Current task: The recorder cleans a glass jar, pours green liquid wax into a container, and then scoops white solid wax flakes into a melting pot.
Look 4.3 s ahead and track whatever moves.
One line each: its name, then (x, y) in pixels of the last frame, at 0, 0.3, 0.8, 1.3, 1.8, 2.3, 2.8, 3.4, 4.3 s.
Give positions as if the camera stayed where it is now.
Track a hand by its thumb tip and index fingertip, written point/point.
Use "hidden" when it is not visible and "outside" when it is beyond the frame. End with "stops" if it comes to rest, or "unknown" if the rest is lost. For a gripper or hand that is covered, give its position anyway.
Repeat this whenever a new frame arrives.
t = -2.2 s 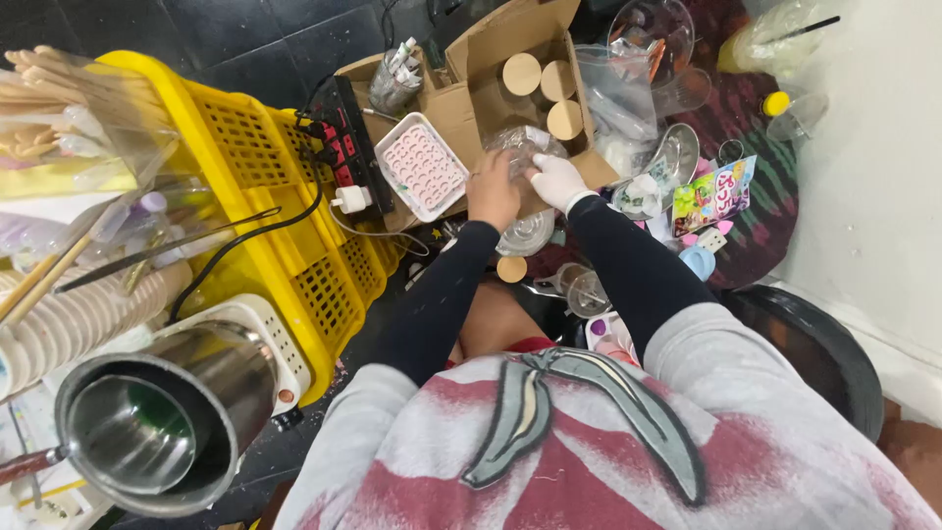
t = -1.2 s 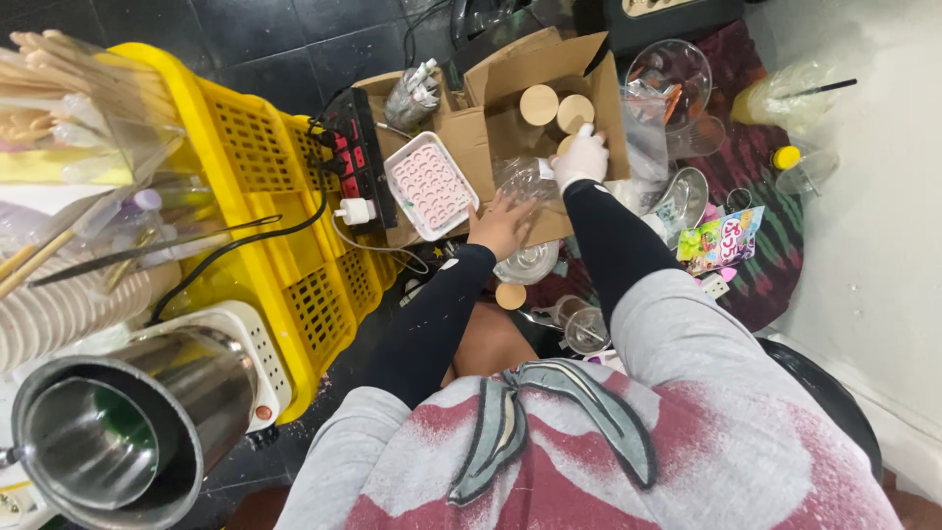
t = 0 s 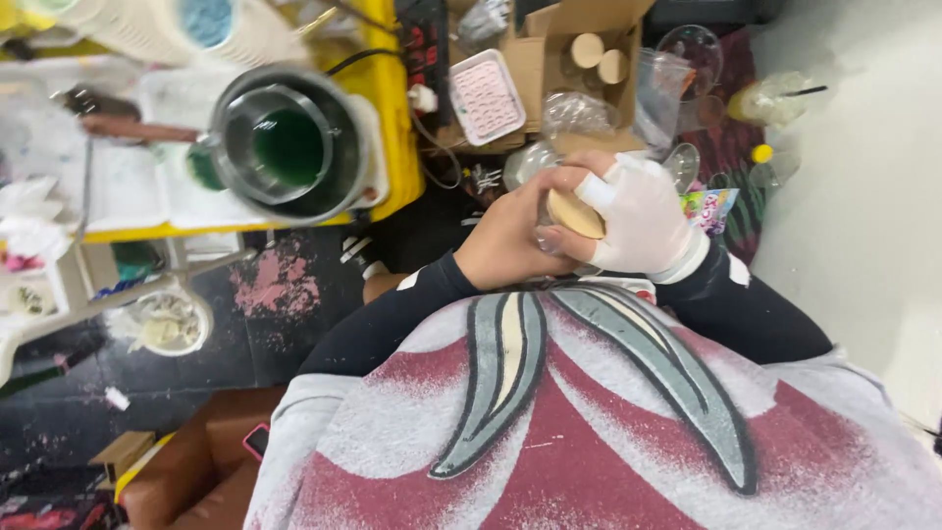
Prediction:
clear glass jar: (559, 221) (445, 260) (317, 293) (177, 226) (148, 197) (179, 186) stops
round wooden lid: (575, 215) (434, 254) (274, 294) (279, 270) (267, 271) (202, 300) (215, 250) outside (34, 17)
left hand: (578, 262)/(574, 176) (471, 292)/(459, 209) (358, 333)/(349, 244) (240, 229)/(167, 203) (215, 199)/(119, 178) (202, 208)/(81, 184) (192, 235)/(109, 200) (65, 134)/(13, 99) (56, 29)/(18, 5)
right hand: (546, 239)/(554, 179) (432, 268)/(426, 213) (302, 297)/(291, 250) (327, 296)/(360, 216) (322, 310)/(358, 226) (284, 335)/(278, 250) (261, 275)/(275, 225) (252, 286)/(241, 224) (291, 242)/(283, 201)

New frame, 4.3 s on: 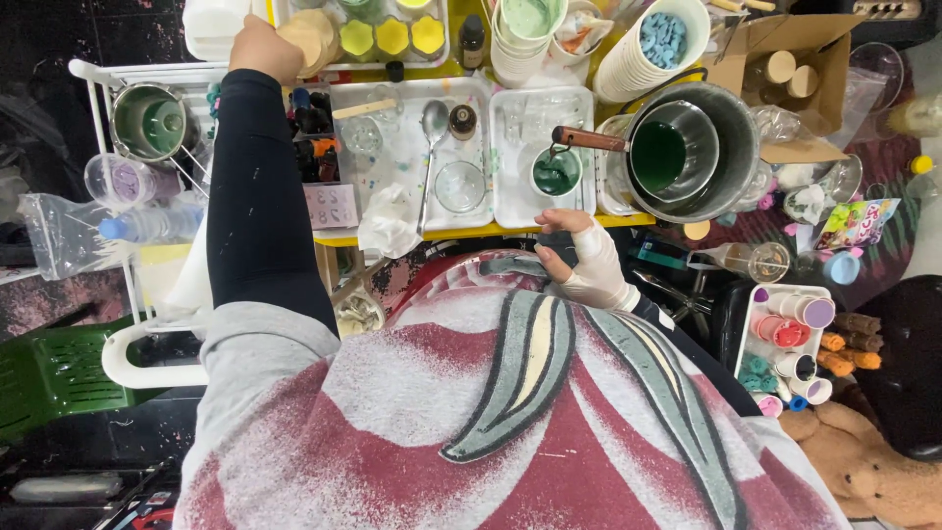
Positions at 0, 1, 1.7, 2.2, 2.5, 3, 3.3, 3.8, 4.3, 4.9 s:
clear glass jar: (461, 185) (461, 185) (461, 185) (463, 199) (463, 204) (478, 266) (501, 273) (534, 289) (519, 250) (534, 256)
round wooden lid: (302, 44) (344, 112) stops
white tissue: (389, 222) (415, 231) (511, 240) (577, 252) (553, 250) (523, 260) (521, 262) (545, 288) (508, 251) (517, 246)
left hand: (289, 52)/(261, 31) (406, 236)/(414, 228) (493, 269)/(466, 252) (487, 235)/(429, 173) (481, 225)/(437, 183) (507, 301)/(480, 187) (523, 308)/(493, 230) (554, 317)/(526, 254) (534, 257)/(503, 211) (542, 278)/(515, 197)
right hand: (540, 252)/(549, 215) (524, 255)/(517, 246) (532, 267)/(498, 227) (575, 263)/(605, 234) (560, 267)/(574, 246) (550, 291)/(533, 273) (534, 327)/(510, 281) (649, 308)/(504, 254) (536, 352)/(502, 272) (548, 272)/(531, 259)

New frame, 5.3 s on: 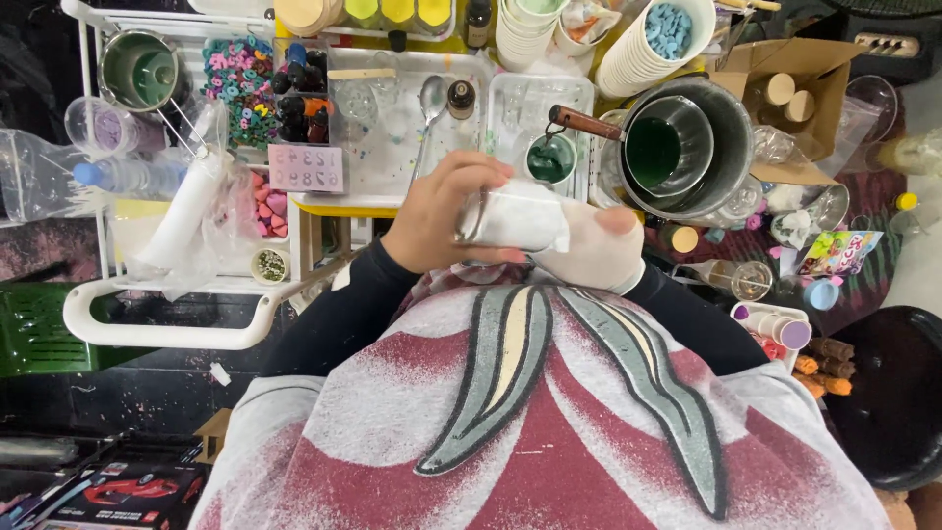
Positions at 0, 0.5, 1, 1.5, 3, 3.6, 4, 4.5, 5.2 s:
clear glass jar: (508, 216) (497, 205) (507, 224) (489, 208) (495, 202) (442, 194) (447, 211) (488, 182) (446, 169)
white tissue: (515, 218) (524, 212) (505, 224) (612, 164) (536, 184) (568, 243) (479, 204) (505, 233) (469, 213)
left hand: (518, 254)/(494, 171) (518, 250)/(478, 165) (519, 259)/(487, 179) (497, 255)/(479, 157) (518, 271)/(455, 125) (380, 159)/(474, 144) (404, 167)/(487, 109) (451, 140)/(492, 183) (410, 145)/(488, 145)
right hand: (598, 224)/(497, 196) (540, 265)/(517, 213) (524, 290)/(484, 239) (595, 203)/(601, 178) (524, 253)/(532, 184) (541, 285)/(532, 255) (479, 253)/(454, 177) (488, 262)/(474, 245) (461, 235)/(439, 211)

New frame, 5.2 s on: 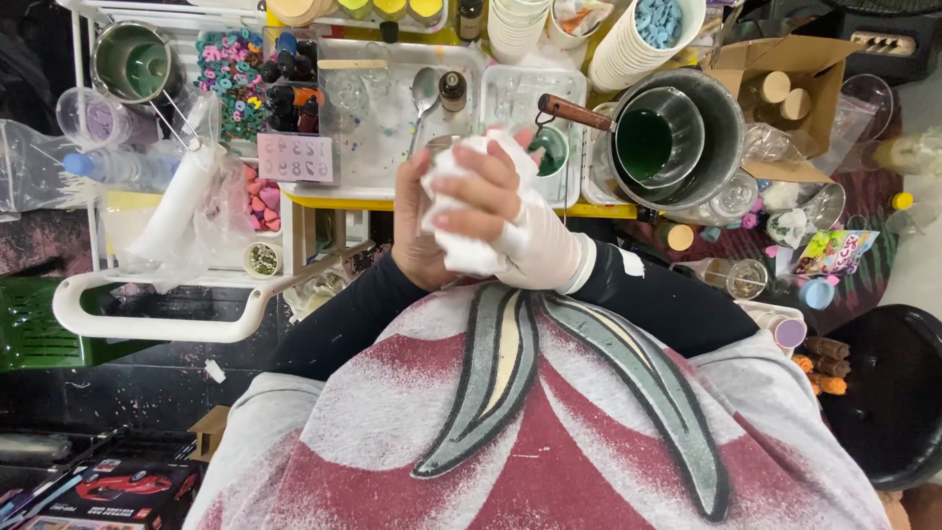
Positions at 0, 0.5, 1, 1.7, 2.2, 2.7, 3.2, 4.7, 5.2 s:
clear glass jar: (446, 169) (487, 188) (460, 160) (464, 180) (493, 216) (447, 155) (462, 159) (498, 208) (504, 215)
white tissue: (468, 213) (496, 257) (475, 210) (515, 179) (509, 243) (514, 187) (476, 212) (520, 202) (509, 187)
left hand: (409, 145)/(488, 145) (454, 149)/(507, 145) (419, 126)/(504, 135) (421, 186)/(438, 88) (486, 267)/(426, 109) (395, 130)/(407, 111) (456, 159)/(401, 105) (504, 248)/(499, 206) (522, 264)/(533, 161)
right hand: (460, 235)/(438, 211) (493, 283)/(467, 276) (462, 247)/(441, 194) (506, 201)/(508, 135) (525, 251)/(475, 164) (537, 210)/(541, 190) (449, 282)/(488, 192) (531, 159)/(523, 105) (515, 207)/(505, 194)

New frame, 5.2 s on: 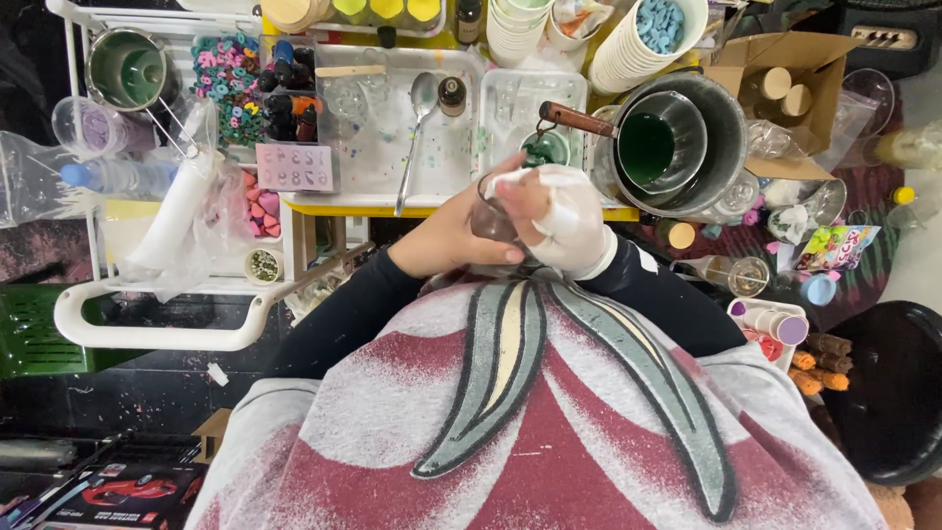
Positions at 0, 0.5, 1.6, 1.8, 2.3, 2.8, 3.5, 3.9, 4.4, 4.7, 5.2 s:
clear glass jar: (497, 213) (421, 177) (358, 153) (361, 151) (379, 148) stops
white tissue: (503, 185) (524, 189) (517, 219) (527, 214) (498, 195) (499, 209) (499, 216) (489, 226) (451, 145) (458, 158) (457, 146)
left hand: (517, 262)/(528, 159) (463, 197)/(408, 146) (398, 160)/(334, 133) (399, 161)/(325, 129) (437, 203)/(386, 151) (489, 210)/(464, 149) (482, 222)/(497, 201) (472, 233)/(464, 238) (455, 163)/(454, 164) (472, 183)/(459, 176) (473, 192)/(462, 173)
right hand: (510, 206)/(499, 192) (538, 194)/(524, 150) (521, 233)/(524, 242) (521, 241)/(523, 221) (507, 197)/(510, 161) (498, 213)/(481, 191) (506, 215)/(478, 186) (502, 223)/(506, 216) (554, 236)/(531, 240) (585, 234)/(559, 242) (731, 211)/(693, 219)

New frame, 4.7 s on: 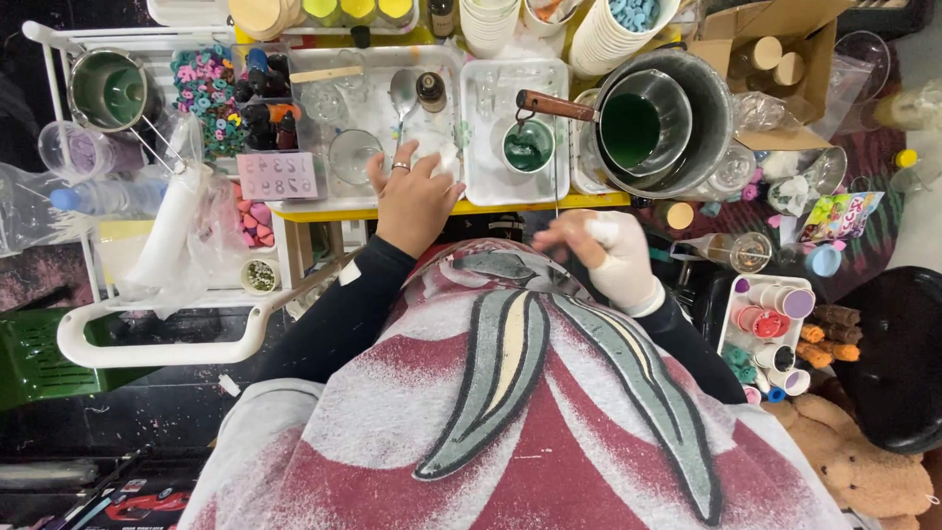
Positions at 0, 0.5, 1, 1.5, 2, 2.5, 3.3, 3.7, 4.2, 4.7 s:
white tissue: (439, 162) (434, 151) (426, 147) (423, 148) (412, 145) (381, 152) stops
small steel pot with wooden handle: (643, 122) (643, 122) (643, 122) (643, 122) (643, 122) (643, 122) (581, 125) (587, 120) stops
thin metal stirring rod: (556, 165) (556, 165) (556, 165) (565, 183) (551, 206) (682, 166) (600, 150) (620, 142) (656, 111) (629, 131)
left hand: (457, 185)/(444, 179) (458, 194)/(445, 177) (456, 197)/(449, 183) (458, 204)/(453, 193) (458, 202)/(456, 199) (463, 156)/(445, 120) (477, 118)/(462, 93) (480, 113)/(464, 91) (484, 106)/(469, 80) (485, 97)/(470, 69)
right hand: (567, 231)/(543, 239) (713, 197)/(677, 207) (543, 240)/(552, 217) (555, 242)/(553, 229) (566, 231)/(559, 223) (834, 257)/(783, 225) (661, 156)/(638, 156) (679, 144)/(646, 145) (762, 121)/(712, 127) (744, 107)/(693, 124)

